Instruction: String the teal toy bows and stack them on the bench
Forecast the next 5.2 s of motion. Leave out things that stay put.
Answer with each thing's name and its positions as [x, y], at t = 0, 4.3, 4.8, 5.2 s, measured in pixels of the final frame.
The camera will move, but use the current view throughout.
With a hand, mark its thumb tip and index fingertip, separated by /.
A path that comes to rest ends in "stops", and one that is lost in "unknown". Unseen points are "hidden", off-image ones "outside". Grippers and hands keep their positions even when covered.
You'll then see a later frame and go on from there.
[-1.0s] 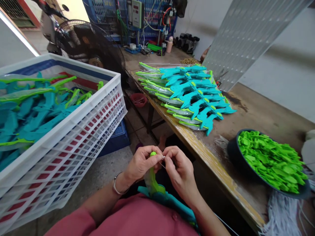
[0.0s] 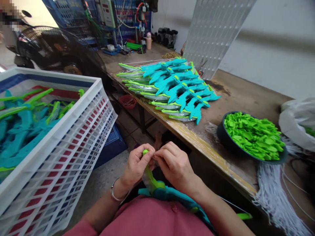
teal and green toy bow: hidden hidden [124, 125] [159, 136]
right hand: [156, 155]/[155, 160] [269, 147]/[264, 145] unknown

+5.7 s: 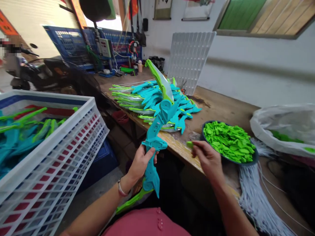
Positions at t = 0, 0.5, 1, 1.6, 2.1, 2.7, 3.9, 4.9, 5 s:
teal and green toy bow: [154, 144] [161, 151] [162, 153] [162, 159] [169, 160] [148, 144] [160, 160] [164, 167] [164, 167]
small green plastic cap: [190, 144] [165, 156] [166, 156] [164, 163] [170, 163] hidden hidden hidden hidden
small green plastic cap: hidden hidden hidden hidden hidden hidden [161, 156] [167, 170] [167, 171]
left hand: [156, 146]/[155, 147] [163, 156]/[162, 156] [164, 157]/[162, 159] [164, 164]/[165, 166] [168, 164]/[167, 165] [149, 136]/[163, 139] [160, 156]/[164, 172] [165, 174]/[166, 176] [165, 176]/[167, 175]
right hand: [194, 145]/[191, 144] [170, 156]/[168, 156] [168, 156]/[171, 150] [168, 161]/[169, 162] [172, 166]/[172, 165] [225, 140]/[222, 140] [162, 162]/[164, 161] [170, 176]/[168, 170] [169, 176]/[168, 171]

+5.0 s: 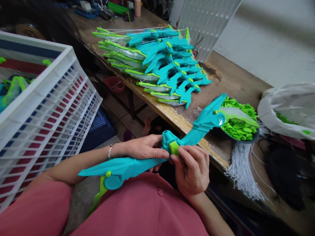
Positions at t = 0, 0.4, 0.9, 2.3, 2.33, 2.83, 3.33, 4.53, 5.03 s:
teal and green toy bow: [171, 144] [168, 144] [169, 149] [166, 150] [165, 149] [163, 142] [161, 156] [150, 148] [141, 157]
small green plastic cap: [174, 148] [170, 147] [170, 154] [165, 153] [164, 152] [161, 137] [161, 160] [150, 147] [142, 158]
white bow string: hidden hidden hidden hidden hidden hidden [233, 167] [171, 149] [192, 156]
left hand: [173, 154]/[172, 151] [172, 156]/[172, 154] [173, 159]/[168, 160] [170, 156]/[163, 158] [169, 156]/[162, 158] [160, 149]/[165, 128] [156, 166]/[159, 162] [144, 157]/[149, 157] unknown
right hand: [175, 153]/[177, 150] [172, 154]/[169, 150] [171, 161]/[192, 150] [197, 152]/[198, 149] [205, 153]/[205, 151] [236, 163]/[233, 163] [241, 164]/[238, 163] [198, 141]/[197, 142] [204, 145]/[203, 144]

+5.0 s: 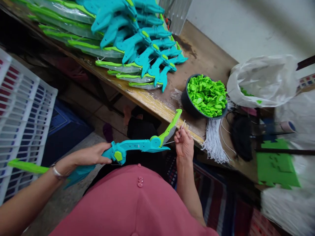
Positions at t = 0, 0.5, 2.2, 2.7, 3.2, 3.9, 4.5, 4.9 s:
teal and green toy bow: [118, 154] [112, 163] [128, 154] [141, 150] [142, 163] [40, 175] [34, 177] [41, 173]
small green plastic cap: [118, 155] [113, 167] hidden [140, 154] [140, 169] hidden hidden hidden
white bow string: [171, 142] [170, 145] hidden hidden hidden [9, 192] outside [4, 195]
right hand: [181, 129]/[180, 128] [174, 132]/[172, 131] [200, 133]/[196, 129] unknown

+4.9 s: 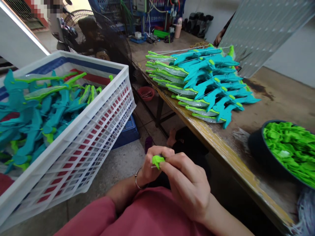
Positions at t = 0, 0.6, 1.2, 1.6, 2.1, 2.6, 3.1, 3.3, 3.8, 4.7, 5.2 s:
teal and green toy bow: [158, 162] [179, 188] [214, 205] [210, 196] [210, 191] [218, 196] [210, 193] [208, 192] [206, 191] [223, 204] [222, 206]
small green plastic cap: hidden hidden [217, 211] hidden hidden hidden hidden hidden hidden [227, 210] [226, 212]
white bow string: [154, 167] [235, 198] [192, 164] [183, 149] [181, 150] [188, 157] [182, 155] [181, 157] [182, 156] [187, 161] [183, 160]
left hand: [149, 154]/[166, 166] [172, 155]/[177, 155] [176, 150]/[175, 153] [179, 149]/[178, 154] [178, 145]/[178, 151] [185, 146]/[179, 152] [181, 144]/[178, 151] [182, 145]/[177, 151] [182, 145]/[176, 152] [183, 147]/[176, 156] [180, 147]/[173, 155]
right hand: [167, 167]/[156, 164] [177, 160]/[172, 155] [202, 145]/[202, 148] [180, 149]/[183, 151] [180, 148]/[186, 153] [188, 150]/[186, 152] [185, 150]/[182, 147] [186, 148]/[184, 149] [187, 150]/[187, 146] [197, 157]/[198, 163] [186, 157]/[185, 151]

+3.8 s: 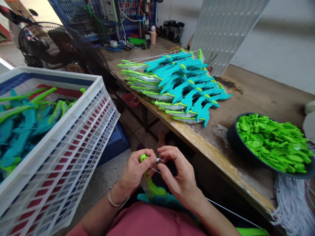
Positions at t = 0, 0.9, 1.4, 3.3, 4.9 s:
teal and green toy bow: [182, 206] [199, 218] [199, 220] [179, 87] [192, 90]
white bow string: [157, 170] [163, 175] [159, 174] hidden hidden
left hand: [156, 157]/[153, 165] [158, 159]/[153, 170] [155, 159]/[151, 169] [131, 74]/[132, 76] [168, 102]/[168, 100]
right hand: [160, 163]/[159, 159] [172, 169]/[173, 175] [160, 171]/[159, 164] [173, 170]/[170, 171] [184, 86]/[186, 87]

